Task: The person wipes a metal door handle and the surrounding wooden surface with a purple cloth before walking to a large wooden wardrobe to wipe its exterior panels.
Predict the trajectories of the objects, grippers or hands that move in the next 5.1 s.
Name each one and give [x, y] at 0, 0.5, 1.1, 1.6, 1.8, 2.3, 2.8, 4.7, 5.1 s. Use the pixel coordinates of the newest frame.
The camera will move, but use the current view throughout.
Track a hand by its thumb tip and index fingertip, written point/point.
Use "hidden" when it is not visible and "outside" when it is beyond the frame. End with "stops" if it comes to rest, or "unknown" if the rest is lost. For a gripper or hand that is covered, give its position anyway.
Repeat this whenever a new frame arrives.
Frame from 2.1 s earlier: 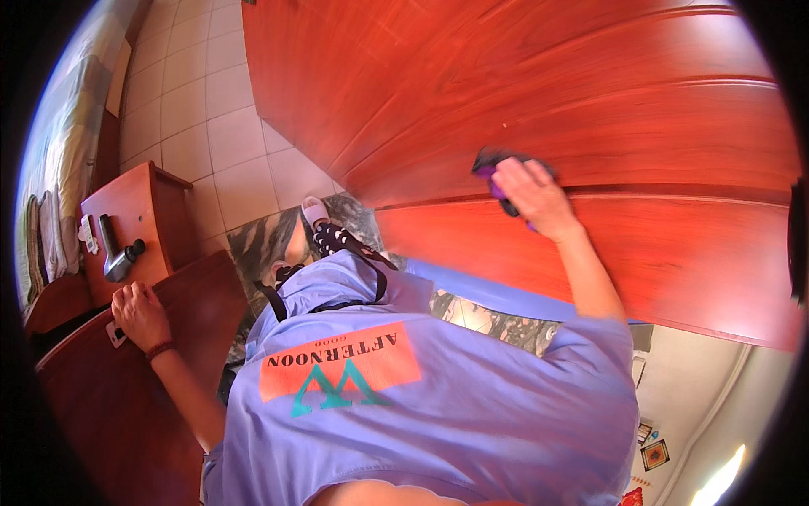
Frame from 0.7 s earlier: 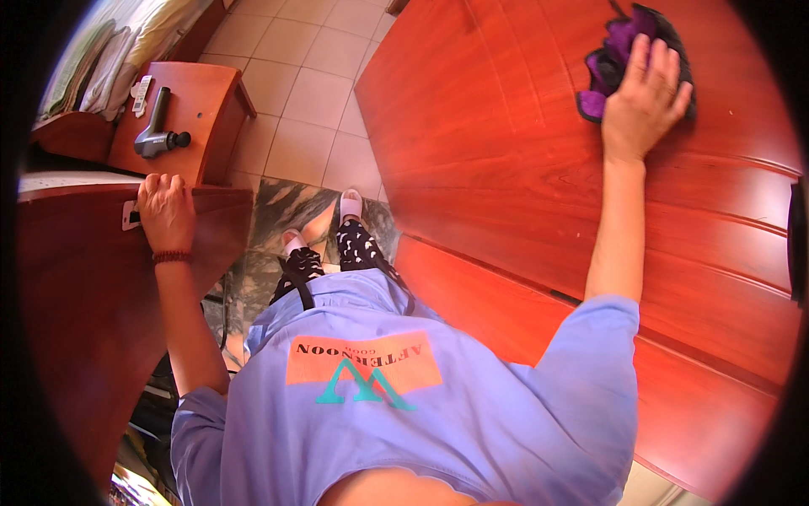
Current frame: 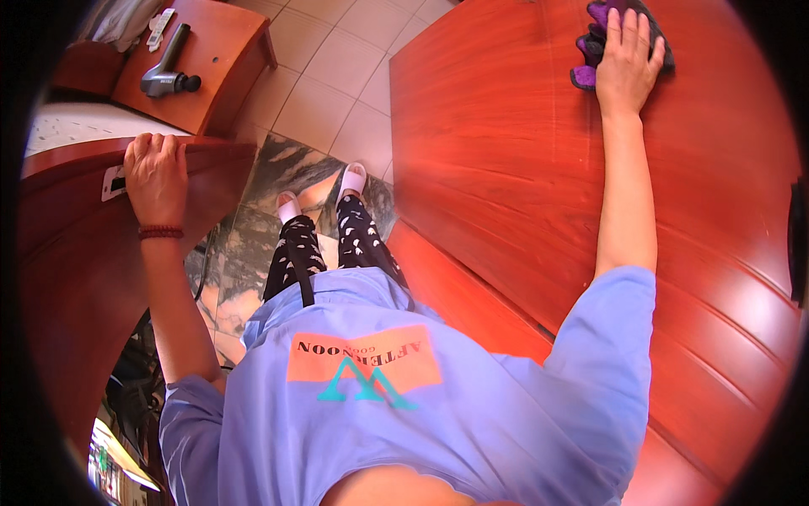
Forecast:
purple and black cleaning cloth: [614, 44] [472, 261] [455, 194] [480, 70] [473, 32] [448, 186] [452, 71] [419, 187] [436, 110]
left hand: [178, 145]/[170, 146] [175, 148]/[169, 144] [161, 149]/[157, 144] [163, 147]/[158, 142] [161, 143]/[159, 139] [154, 153]/[153, 148] [140, 153]/[139, 149] unknown
right hand: [607, 44]/[610, 18] [472, 252]/[469, 237] [455, 190]/[453, 173] [480, 73]/[476, 59] [474, 41]/[471, 27] [450, 183]/[447, 172] [451, 76]/[449, 67] [420, 189]/[417, 179] [439, 112]/[438, 106]

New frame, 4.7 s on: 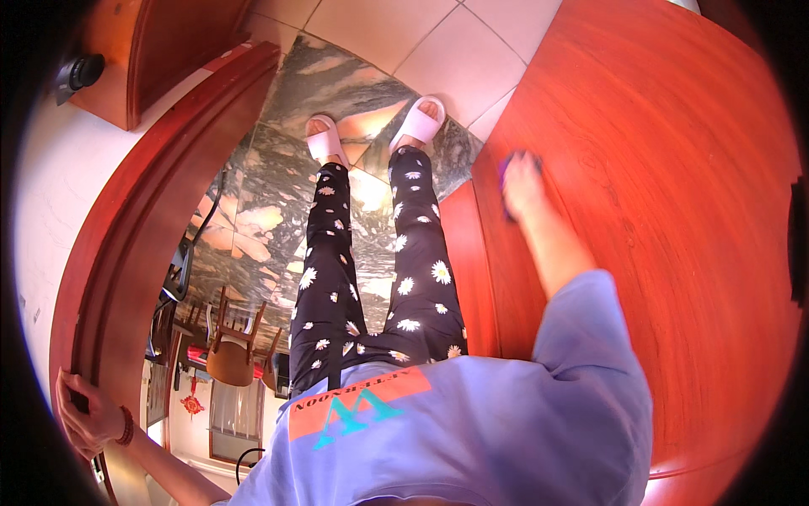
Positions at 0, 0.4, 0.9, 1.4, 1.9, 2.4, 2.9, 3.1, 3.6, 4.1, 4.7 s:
purple and black cleaning cloth: [513, 181] [595, 107] [572, 161] [653, 2] [518, 153] [565, 43] [533, 87] [596, 11] [469, 222] [527, 82] [468, 150]
right hand: [513, 186]/[515, 165] [599, 115]/[600, 99] [574, 161]/[580, 136] [637, 10]/outside [528, 150]/[531, 145] [561, 57]/[566, 46] [540, 92]/[543, 89] [590, 13]/[596, 5] [464, 220]/[465, 213] [518, 100]/[522, 88] [476, 152]/[482, 147]

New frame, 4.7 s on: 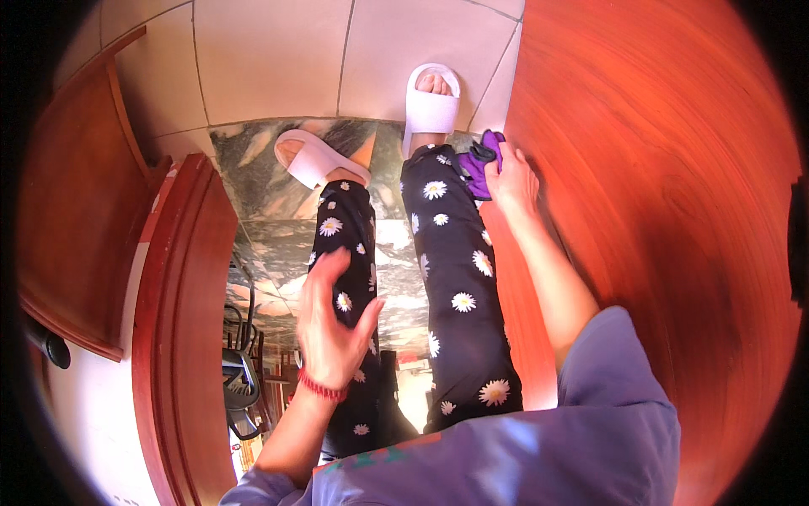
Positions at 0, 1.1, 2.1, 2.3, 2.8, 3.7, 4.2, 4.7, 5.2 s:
purple and black cleaning cloth: [482, 166] [443, 182] [447, 177] [444, 176] [436, 179] [434, 177] [436, 171] [297, 372] hidden
tiny strand of debris: hidden hidden hidden hidden [471, 114] [463, 100] [457, 94] [398, 297] hidden
left hand: [368, 298]/[347, 257] [436, 220]/[432, 182] [437, 211]/[437, 175] [438, 212]/[438, 174] [428, 215]/[427, 180] [432, 215]/[428, 179] [443, 202]/[428, 177] [348, 361]/[306, 330] unknown
right hand: [494, 166]/[499, 152] [474, 75]/[475, 78] [470, 107]/[480, 69] [466, 126]/[471, 90] [468, 114]/[477, 104] [472, 93]/[477, 95] [467, 88]/[478, 89] [417, 282]/[458, 255] unknown

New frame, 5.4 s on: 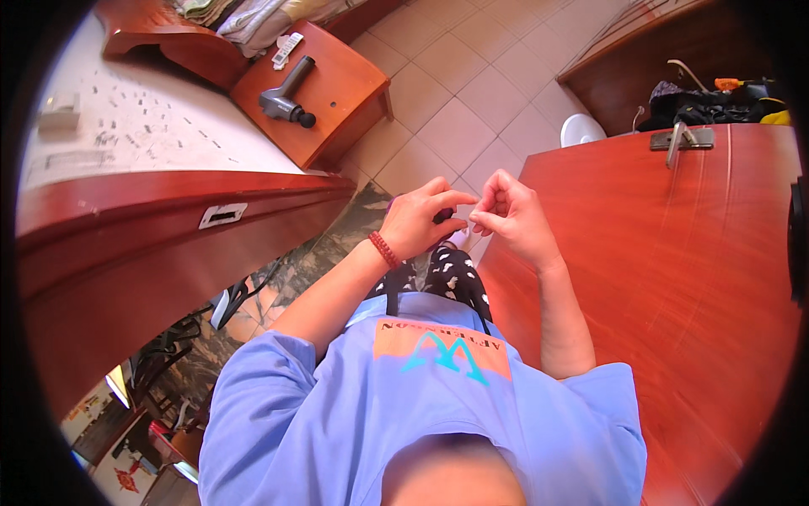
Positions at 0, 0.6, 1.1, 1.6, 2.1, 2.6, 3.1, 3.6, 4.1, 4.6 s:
purple and black cleaning cloth: [440, 218] [429, 226] [432, 226] [435, 227] [436, 217] [427, 224] [375, 285] [278, 379] [238, 438] [238, 448]
tiny strand of debris: [470, 216] [475, 180] [468, 173] [475, 157] [460, 148] [438, 162] [343, 234] [229, 357] [218, 453] [256, 491]
left hand: [460, 223]/[468, 202] [460, 179]/[463, 174] [461, 166]/[463, 167] [464, 158]/[471, 161] [454, 148]/[469, 150] [429, 163]/[441, 165] [336, 242]/[347, 238] [227, 364]/[232, 355] [222, 457]/[220, 452] [257, 492]/[256, 490]
right hand: [475, 214]/[487, 206] [487, 187]/[483, 186] [469, 176]/[470, 180] [484, 156]/[483, 156] [469, 167]/[464, 147] [456, 193]/[454, 156] [419, 248]/[414, 230] [278, 379]/[269, 356] [232, 439]/[227, 429] [232, 450]/[232, 444]

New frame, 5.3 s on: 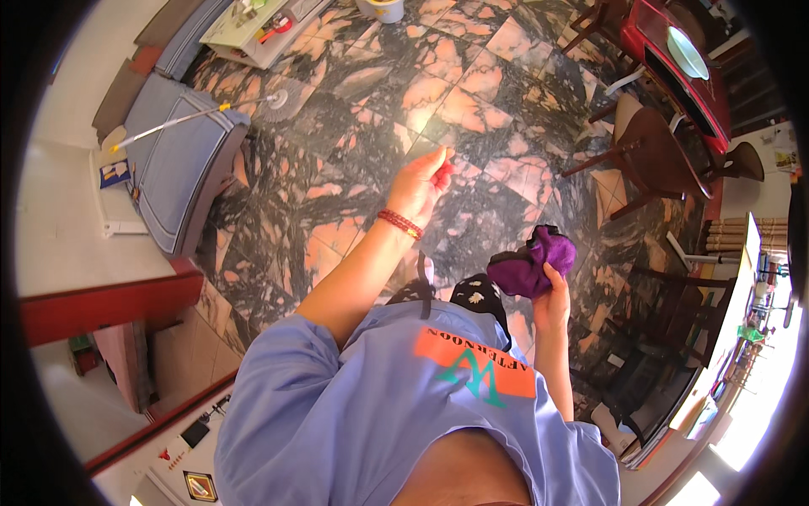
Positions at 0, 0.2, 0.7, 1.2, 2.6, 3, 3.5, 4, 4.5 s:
purple and black cleaning cloth: [532, 263] [547, 203] [556, 54] [562, 13] outside outside outside outside outside
tiny strand of debris: [447, 149] [454, 80] hidden hidden hidden hidden hidden hidden hidden
left hand: [439, 151]/[446, 154] [445, 79]/[451, 83] outside outside outside outside outside outside outside
right hand: [548, 265]/[546, 252] [561, 203]/[557, 194] [565, 49]/[561, 49] [569, 9]/[566, 11] outside outside outside outside outside

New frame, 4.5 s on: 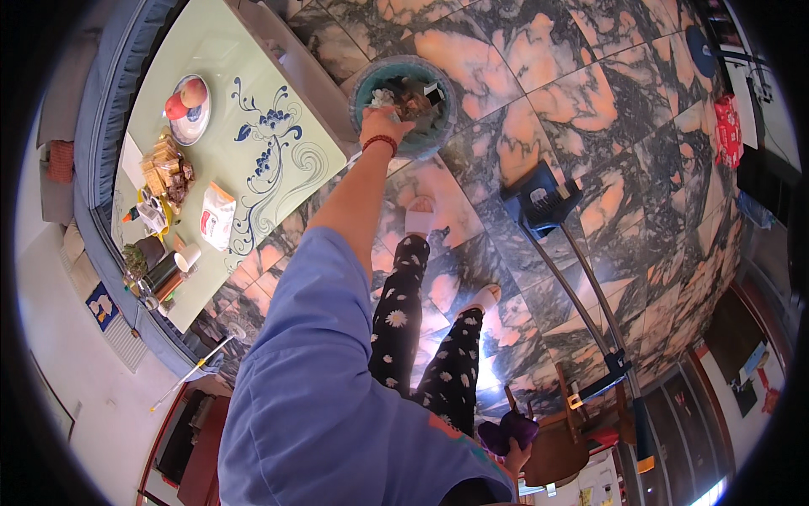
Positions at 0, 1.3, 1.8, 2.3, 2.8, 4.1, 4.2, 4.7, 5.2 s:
purple and black cleaning cloth: [508, 431] [524, 430] [515, 498] outside outside outside outside [332, 501] [324, 491]
left hand: [409, 119]/[394, 113] [469, 371]/[479, 351] [513, 500]/[523, 492] outside outside outside outside [338, 501]/[335, 499] [326, 493]/[326, 491]
right hand: [512, 438]/[524, 432] [524, 443]/[524, 433] [506, 502]/[512, 496] [472, 500]/[467, 494] outside/[427, 503] outside outside [322, 503]/[321, 502] [315, 490]/[312, 488]

